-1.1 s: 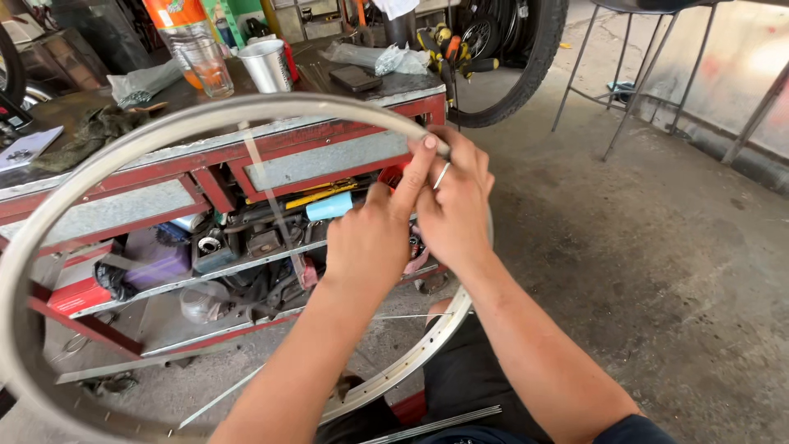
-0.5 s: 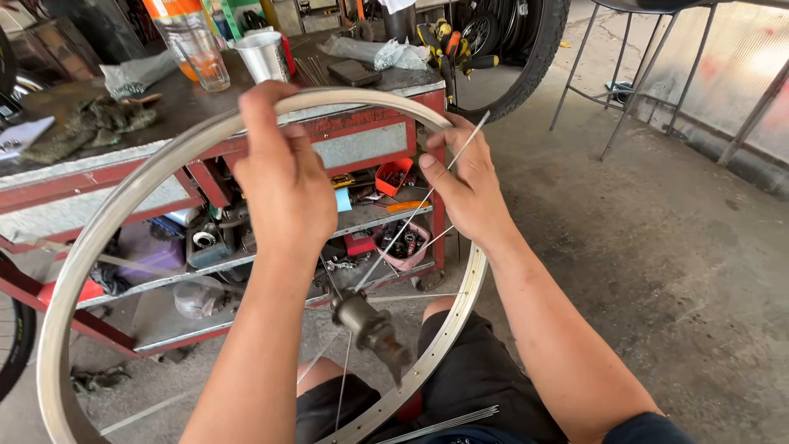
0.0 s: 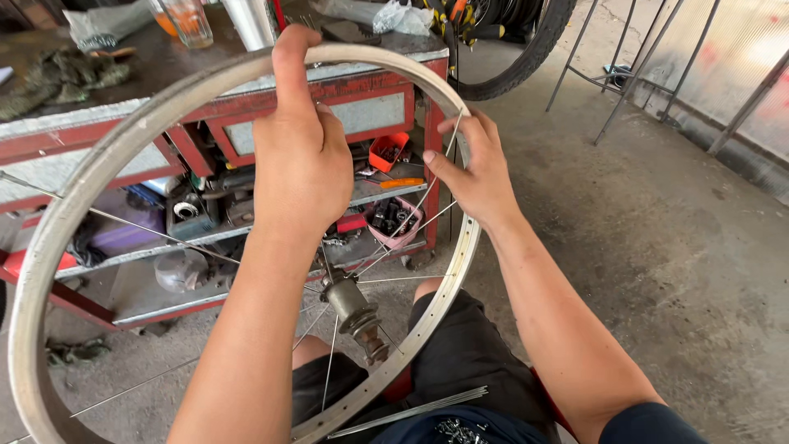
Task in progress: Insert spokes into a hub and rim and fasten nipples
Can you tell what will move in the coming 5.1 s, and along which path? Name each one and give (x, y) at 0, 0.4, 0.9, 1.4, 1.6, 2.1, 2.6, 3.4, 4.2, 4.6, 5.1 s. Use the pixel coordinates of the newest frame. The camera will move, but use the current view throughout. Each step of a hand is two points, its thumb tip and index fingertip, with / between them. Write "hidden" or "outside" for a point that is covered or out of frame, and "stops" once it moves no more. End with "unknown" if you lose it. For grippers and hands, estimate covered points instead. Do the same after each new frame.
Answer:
silver bicycle rim: (244, 259) (245, 261) (249, 262) (252, 255) (254, 258) (266, 244) (264, 223) (293, 229) (288, 260) stops
metal wheel hub: (350, 305) (346, 306) (358, 309) (371, 320) (368, 313) (376, 306) (348, 287) (392, 328) (401, 349) (399, 355) (396, 358)
thin steel spoke: (423, 200) (422, 198) (426, 208) (431, 207) (415, 197) (440, 199) (415, 187) (504, 212) (505, 227) (500, 220) (492, 224)
left hand: (307, 120)/(317, 42) (307, 128)/(323, 47) (323, 123)/(336, 44) (330, 125)/(347, 45) (345, 124)/(354, 46) (404, 82)/(383, 62) (342, 159)/(325, 157) (449, 85)/(424, 73) (446, 121)/(440, 84) (445, 129)/(443, 88) (441, 131)/(439, 89)
right hand: (431, 155)/(440, 133) (423, 162)/(422, 130) (431, 169)/(433, 141) (435, 166)/(434, 119) (435, 142)/(441, 105) (470, 219)/(485, 187) (413, 409)/(408, 409) (470, 437)/(479, 437) (643, 169)/(629, 202) (599, 139)/(602, 116) (595, 125)/(595, 133)

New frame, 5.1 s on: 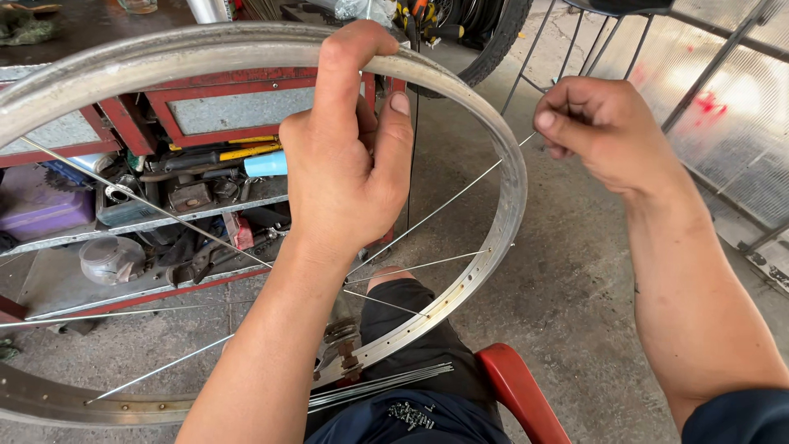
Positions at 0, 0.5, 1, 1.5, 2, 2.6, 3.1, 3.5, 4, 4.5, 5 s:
silver bicycle rim: (228, 224) (224, 231) (243, 231) (321, 227) (284, 250) (249, 251) (242, 253) (241, 247) (241, 241) (239, 222) (271, 175)
metal wheel hub: (341, 327) (342, 327) (340, 340) (339, 350) (336, 353) (331, 351) (329, 354) (332, 351) (331, 344) (327, 331) hidden
thin steel spoke: (441, 206) (444, 203) (443, 202) (437, 222) (451, 213) (444, 214) (448, 212) (439, 217) (433, 212) (425, 205) (440, 169)
small spoke nipple: (538, 132) (538, 127) (526, 134) (537, 142) (548, 150) (548, 145) (548, 141) hidden hidden hidden hidden
small spoke nipple: hidden hidden hidden hidden (516, 38) outside (402, 4) outside outside hidden hidden
left hand: (392, 105)/(390, 60) (388, 111)/(388, 62) (392, 116)/(382, 44) (406, 121)/(409, 49) (413, 124)/(414, 64) (403, 123)/(408, 75) (399, 128)/(407, 77) (403, 126)/(410, 70) (394, 113)/(400, 56) (387, 105)/(391, 46) (376, 181)/(386, 136)
right hand: (538, 119)/(538, 127) (537, 99)/(554, 150) (451, 352)/(445, 356) (518, 288)/(520, 287) (529, 46)/(515, 74) outside outside outside outside outside (386, 376)/(379, 376)

